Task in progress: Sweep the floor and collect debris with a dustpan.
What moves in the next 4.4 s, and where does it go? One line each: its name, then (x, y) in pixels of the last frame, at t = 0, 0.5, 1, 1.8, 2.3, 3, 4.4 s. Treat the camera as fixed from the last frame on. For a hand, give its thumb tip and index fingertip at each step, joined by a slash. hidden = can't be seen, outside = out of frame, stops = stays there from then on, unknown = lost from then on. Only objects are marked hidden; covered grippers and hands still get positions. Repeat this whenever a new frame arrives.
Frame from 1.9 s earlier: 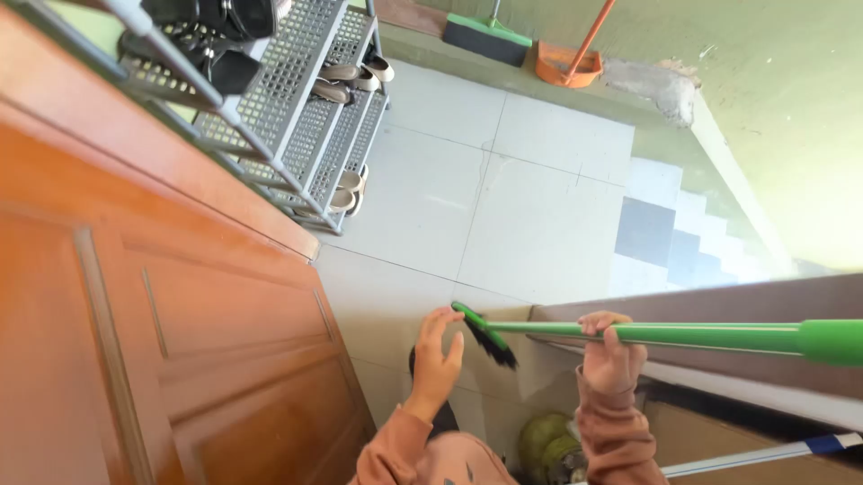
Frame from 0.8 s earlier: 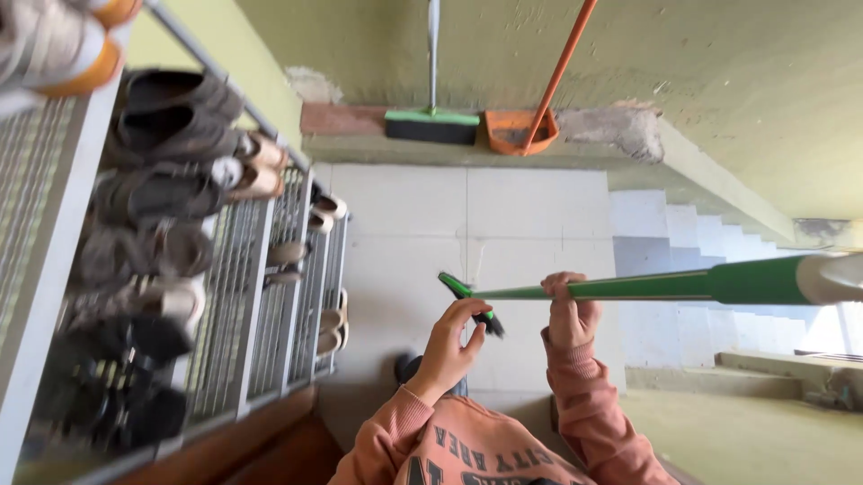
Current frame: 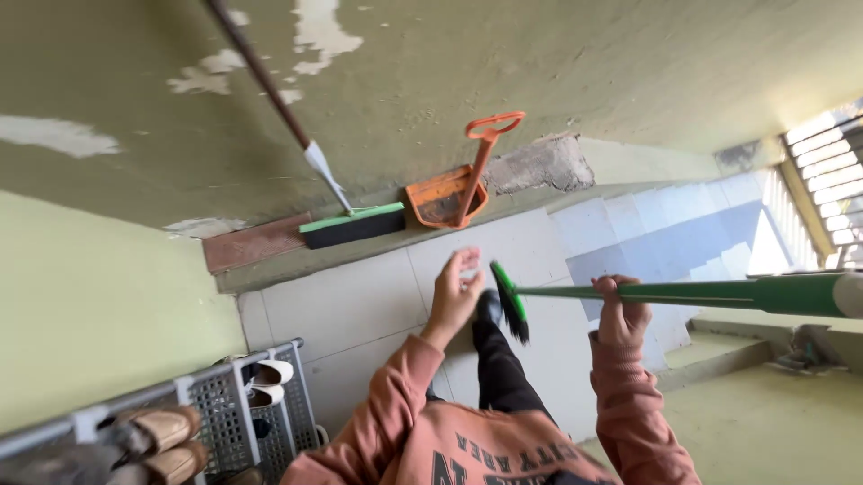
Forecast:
green broom with black bristles: (573, 292) (599, 180) (628, 190) (613, 322) (698, 389) outside outside
orange long-handled dustpan: (450, 197) (504, 118) (558, 100) (680, 180) (757, 266) outside outside
left hand: (482, 272)/(478, 251) (528, 126)/(507, 115) (563, 129)/(549, 132) (644, 188)/(635, 182) (717, 262)/(702, 254) (748, 463)/(751, 453) outside
right hand: (608, 283)/(607, 284) (597, 180)/(600, 179) (621, 201)/(627, 202) (587, 330)/(588, 322) (673, 399)/(680, 394) outside outside

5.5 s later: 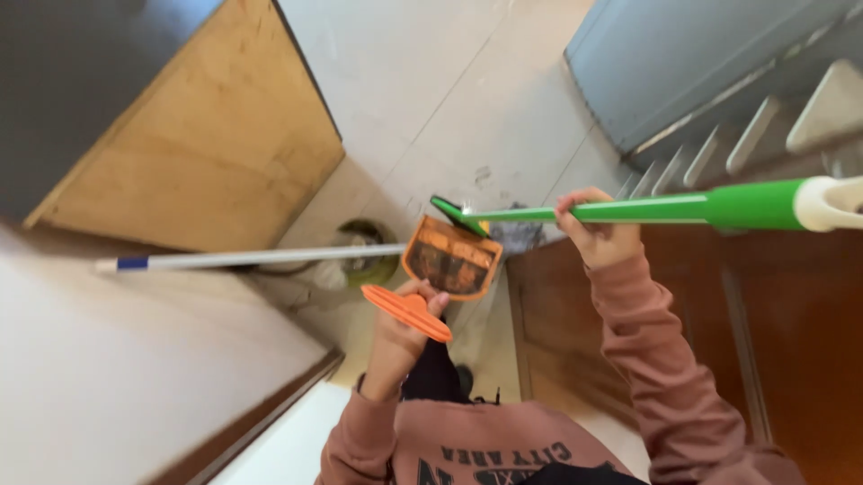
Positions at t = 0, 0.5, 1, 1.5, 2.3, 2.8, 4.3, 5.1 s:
green broom with black bristles: (550, 214) (548, 46) (561, 31) (549, 92) outside outside outside (842, 201)
orange long-handled dustpan: (450, 263) (430, 72) (384, 67) (415, 81) outside outside outside outside
left hand: (447, 295)/(436, 308) (422, 111)/(414, 124) (384, 147)/(379, 156) (423, 144)/(419, 152) outside outside outside (862, 110)/(849, 112)
right hand: (562, 212)/(563, 207) (572, 40)/(576, 32) (589, 28)/(595, 22) (564, 102)/(565, 90) outside outside outside (835, 215)/(840, 216)

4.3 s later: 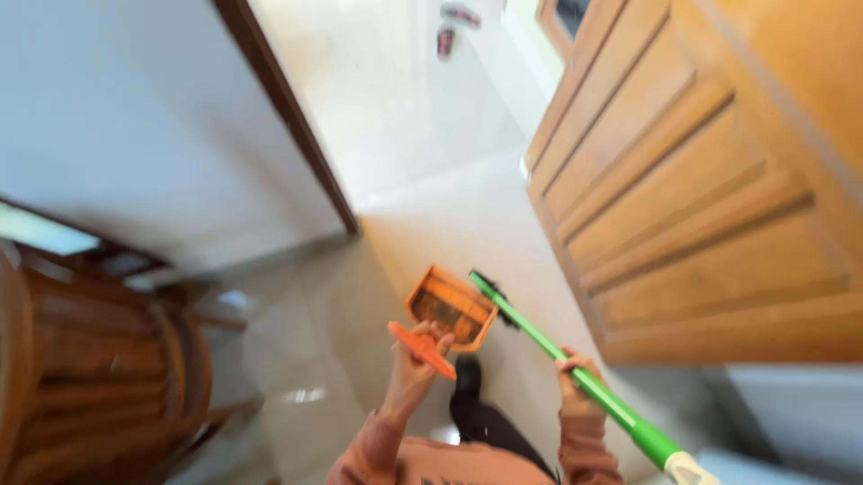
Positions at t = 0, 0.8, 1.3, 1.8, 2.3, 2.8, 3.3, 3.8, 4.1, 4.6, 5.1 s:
green broom with black bristles: (550, 348) outside (793, 461) (772, 328) (767, 226) (789, 126) (788, 35) (763, 6) outside (721, 7) (709, 24)
orange long-handled dustpan: (450, 311) outside (787, 471) (753, 309) (702, 188) (708, 92) (674, 57) (669, 40) (664, 38) (656, 50) (644, 58)
small pile of dust and debris: hidden hidden (586, 102) (586, 102) (586, 102) (586, 102) (586, 102) (586, 102) (586, 102) (586, 102) (638, 45)
left hand: (451, 336)/(440, 345) outside outside (755, 344)/(750, 352) (715, 216)/(709, 221) (715, 114)/(708, 120) (692, 78)/(689, 77) (692, 59)/(689, 58) (693, 54)/(689, 53) (681, 67)/(678, 66) (675, 78)/(670, 77)
right hand: (559, 357)/(566, 361) outside (793, 459)/(802, 463) (781, 335)/(787, 336) (814, 223)/(820, 224) (836, 113)/(836, 118) (829, 13)/(829, 29) outside outside outside/(725, 3) (718, 18)/(716, 21)

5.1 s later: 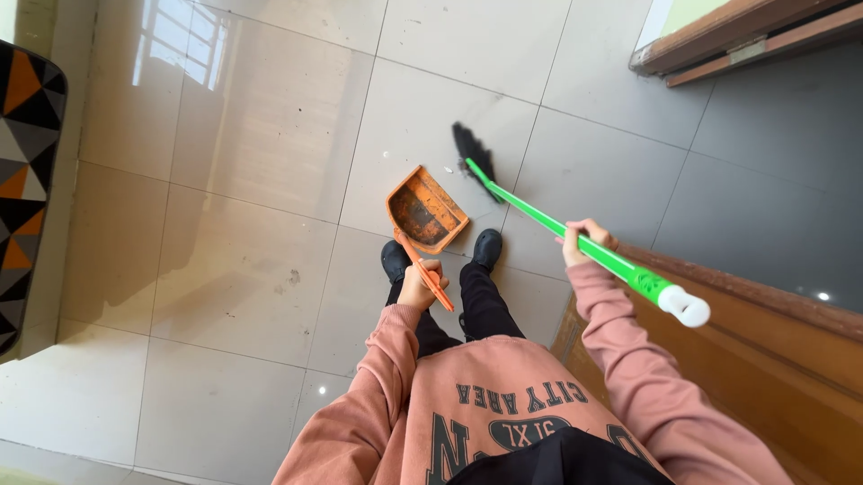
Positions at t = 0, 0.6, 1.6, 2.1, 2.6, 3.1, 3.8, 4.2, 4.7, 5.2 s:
green broom with black bristles: (550, 224) (597, 194) (549, 218) (587, 171) (525, 235) (536, 223) (538, 243) (506, 258) (537, 237) (526, 270)
orange long-handled dustpan: (426, 216) (421, 219) (426, 214) (421, 217) (420, 219) (413, 225) (407, 230) stops
small pile of dust and debris: (467, 167) (444, 183) (444, 183) (444, 183) (441, 190) (429, 193) (408, 223) (407, 226) (409, 225) (399, 229)
left hand: (446, 280)/(435, 278) (453, 277)/(442, 275) (449, 278)/(439, 277) (449, 274)/(440, 272) (439, 277)/(429, 278) (432, 281)/(423, 281) stops
right hand: (571, 223)/(567, 224) (645, 197)/(629, 191) (574, 225)/(566, 226) (615, 167)/(604, 174) (553, 235)/(545, 241) (564, 225)/(554, 229) (580, 246)/(566, 248) (537, 254)/(529, 260) (573, 230)/(561, 237) (564, 270)/(553, 275)

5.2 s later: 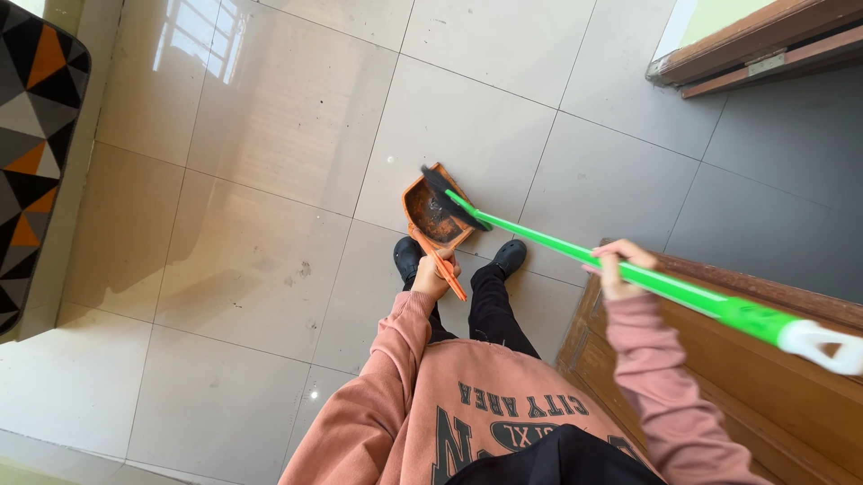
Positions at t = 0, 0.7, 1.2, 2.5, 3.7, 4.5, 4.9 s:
green broom with black bristles: (566, 249) (546, 247) (594, 220) (566, 230) (578, 230) (550, 223) (523, 180)
orange long-handled dustpan: (438, 214) (440, 213) (444, 206) (438, 211) (421, 205) (402, 207) (375, 186)
small pile of dust and debris: (434, 209) (432, 206) (434, 204) (434, 204) (414, 201) (393, 206) (369, 185)
left hand: (458, 269)/(452, 268) (458, 269)/(451, 268) (450, 271)/(442, 270) (447, 268)/(438, 269) (414, 262)/(408, 254) (387, 267)/(377, 262) (367, 256)/(356, 258)
right hand: (606, 249)/(595, 254) (573, 244)/(562, 250) (639, 210)/(622, 217) (603, 225)/(589, 230) (615, 234)/(605, 233) (598, 225)/(581, 220) (588, 171)/(568, 170)

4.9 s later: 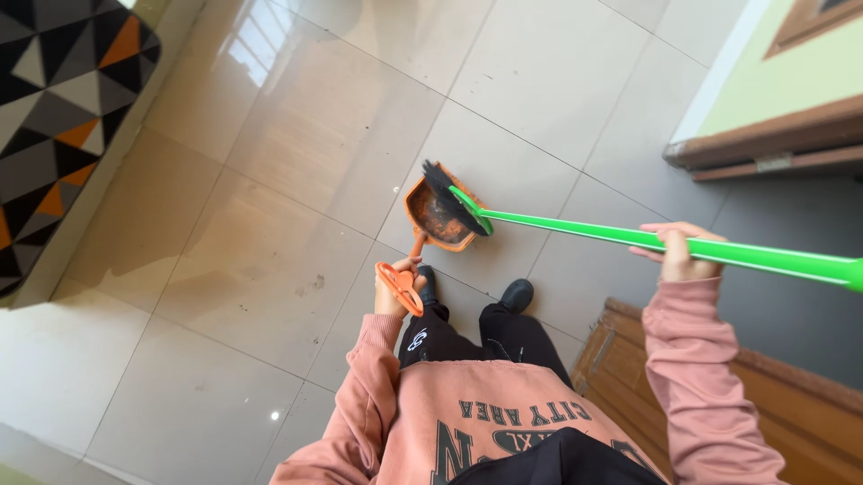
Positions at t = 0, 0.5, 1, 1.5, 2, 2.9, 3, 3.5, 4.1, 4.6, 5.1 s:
green broom with black bristles: (600, 232) (648, 93) outside outside outside outside outside outside outside outside outside
orange long-handled dustpan: (442, 214) (446, 135) outside outside outside outside outside outside outside outside outside
small pile of dust and debris: (436, 213) (438, 137) outside outside hidden hidden hidden hidden hidden hidden hidden
left hand: (423, 278)/(412, 278) (436, 200)/(429, 201) (481, 53)/(481, 61) outside outside outside outside outside outside outside outside
right hand: (664, 233)/(643, 229) (743, 67)/(724, 74) outside outside outside outside outside outside outside outside outside

